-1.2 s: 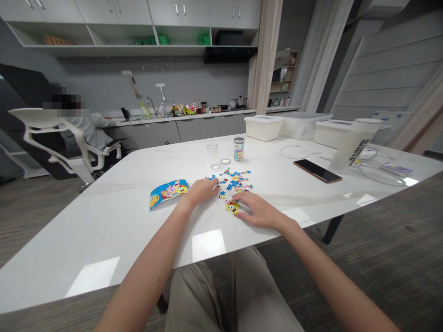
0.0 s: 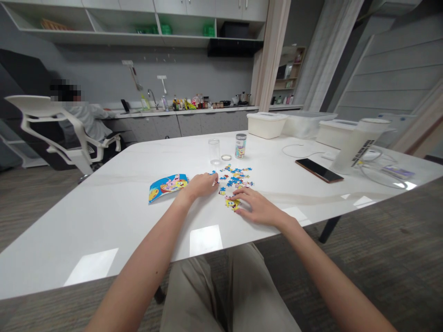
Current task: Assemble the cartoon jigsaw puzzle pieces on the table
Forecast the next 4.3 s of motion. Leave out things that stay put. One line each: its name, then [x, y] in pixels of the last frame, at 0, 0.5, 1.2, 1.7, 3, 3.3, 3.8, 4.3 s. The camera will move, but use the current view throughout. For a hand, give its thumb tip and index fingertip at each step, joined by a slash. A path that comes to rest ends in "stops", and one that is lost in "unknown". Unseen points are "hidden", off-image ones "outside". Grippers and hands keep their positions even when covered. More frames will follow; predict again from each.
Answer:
right hand: [237, 210]/[230, 201] [237, 210]/[230, 199] [237, 210]/[231, 199] [237, 210]/[230, 200] [258, 194]/[251, 184] [261, 190]/[256, 183] [258, 186]/[257, 178] [252, 191]/[247, 182]

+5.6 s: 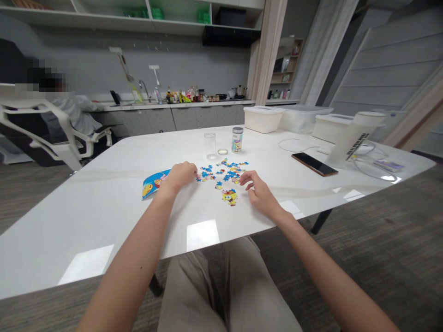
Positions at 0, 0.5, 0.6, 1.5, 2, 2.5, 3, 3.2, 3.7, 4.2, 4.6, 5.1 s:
left hand: [193, 173]/[194, 175] [195, 172]/[192, 172] [196, 176]/[194, 175] [208, 176]/[203, 174] [213, 180]/[203, 178] [209, 180]/[204, 176] [213, 177]/[210, 178] stops
right hand: [253, 194]/[242, 179] [251, 184]/[244, 175] [252, 185]/[246, 175] [253, 187]/[245, 177] [235, 192]/[232, 181] [231, 172]/[227, 171] [223, 165]/[220, 165] [224, 164]/[220, 166] [223, 169]/[218, 170] [223, 171]/[219, 170] [223, 171]/[220, 172] [226, 170]/[220, 171]

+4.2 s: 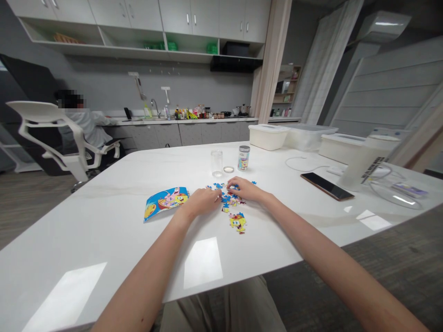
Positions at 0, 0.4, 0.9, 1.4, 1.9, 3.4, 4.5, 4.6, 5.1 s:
multicolored jigsaw piece: [230, 188] [230, 188] [230, 189] [227, 187] [230, 188] [237, 194] [244, 188] [242, 187] [240, 188]
left hand: [219, 198]/[218, 198] [219, 199]/[218, 197] [220, 200]/[219, 198] [221, 201]/[220, 197] [221, 201]/[220, 196] [223, 202]/[231, 200] [221, 199]/[223, 198] stops
right hand: [230, 191]/[226, 190] [230, 191]/[227, 191] [234, 190]/[227, 191] [231, 192]/[225, 191] [232, 192]/[227, 191] [236, 202]/[238, 199] [247, 194]/[243, 194] [244, 190]/[240, 190] [241, 190]/[239, 191]

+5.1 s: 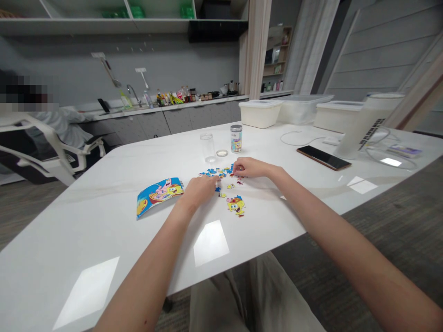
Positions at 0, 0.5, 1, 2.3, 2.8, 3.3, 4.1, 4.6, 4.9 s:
multicolored jigsaw piece: [235, 171] [249, 163] [245, 165] hidden hidden hidden hidden hidden hidden
blue patterned jigsaw piece: [217, 188] [202, 184] [204, 184] hidden hidden hidden hidden hidden hidden
left hand: [213, 183]/[217, 181] [190, 182]/[192, 183] [200, 180]/[198, 183] [212, 187]/[207, 190] [211, 187]/[206, 188] [209, 189]/[208, 186] stops
right hand: [236, 173]/[234, 174] [254, 165]/[249, 164] [247, 167]/[244, 167] [237, 176]/[229, 176] [236, 176]/[229, 176] [232, 182]/[228, 180] [242, 170]/[238, 170] [236, 176]/[230, 174] [242, 172]/[232, 171]

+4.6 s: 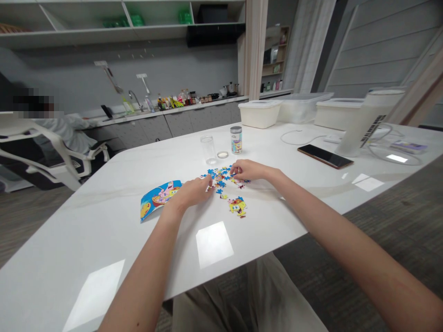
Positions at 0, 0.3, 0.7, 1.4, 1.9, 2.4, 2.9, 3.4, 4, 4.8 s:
left hand: [213, 188]/[210, 186] [213, 188]/[211, 188] [213, 187]/[212, 187] [213, 186]/[211, 184] [196, 184]/[196, 185] [202, 186]/[204, 185] [206, 184]/[205, 183] [206, 183]/[205, 183] [226, 180]/[221, 175] [222, 179]/[222, 172]
right hand: [237, 178]/[231, 175] [243, 173]/[233, 172] [242, 171]/[233, 173] [241, 173]/[233, 174] [239, 176]/[232, 177] [244, 177]/[231, 177] [241, 176]/[231, 174] [229, 174]/[227, 168] [228, 176]/[225, 170] [227, 179]/[223, 172]

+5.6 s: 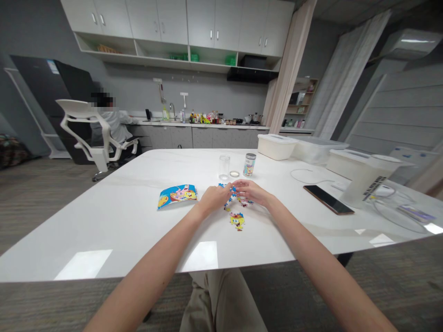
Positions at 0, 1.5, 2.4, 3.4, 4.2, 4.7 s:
left hand: [231, 193]/[229, 189] [231, 193]/[229, 188] [211, 198]/[213, 202] [219, 200]/[213, 202] [218, 201]/[215, 203] [221, 203]/[218, 205]
right hand: [235, 191]/[234, 186] [234, 190]/[232, 187] [238, 188]/[236, 183] [241, 194]/[238, 193] [235, 193]/[234, 191] [236, 198]/[236, 196]

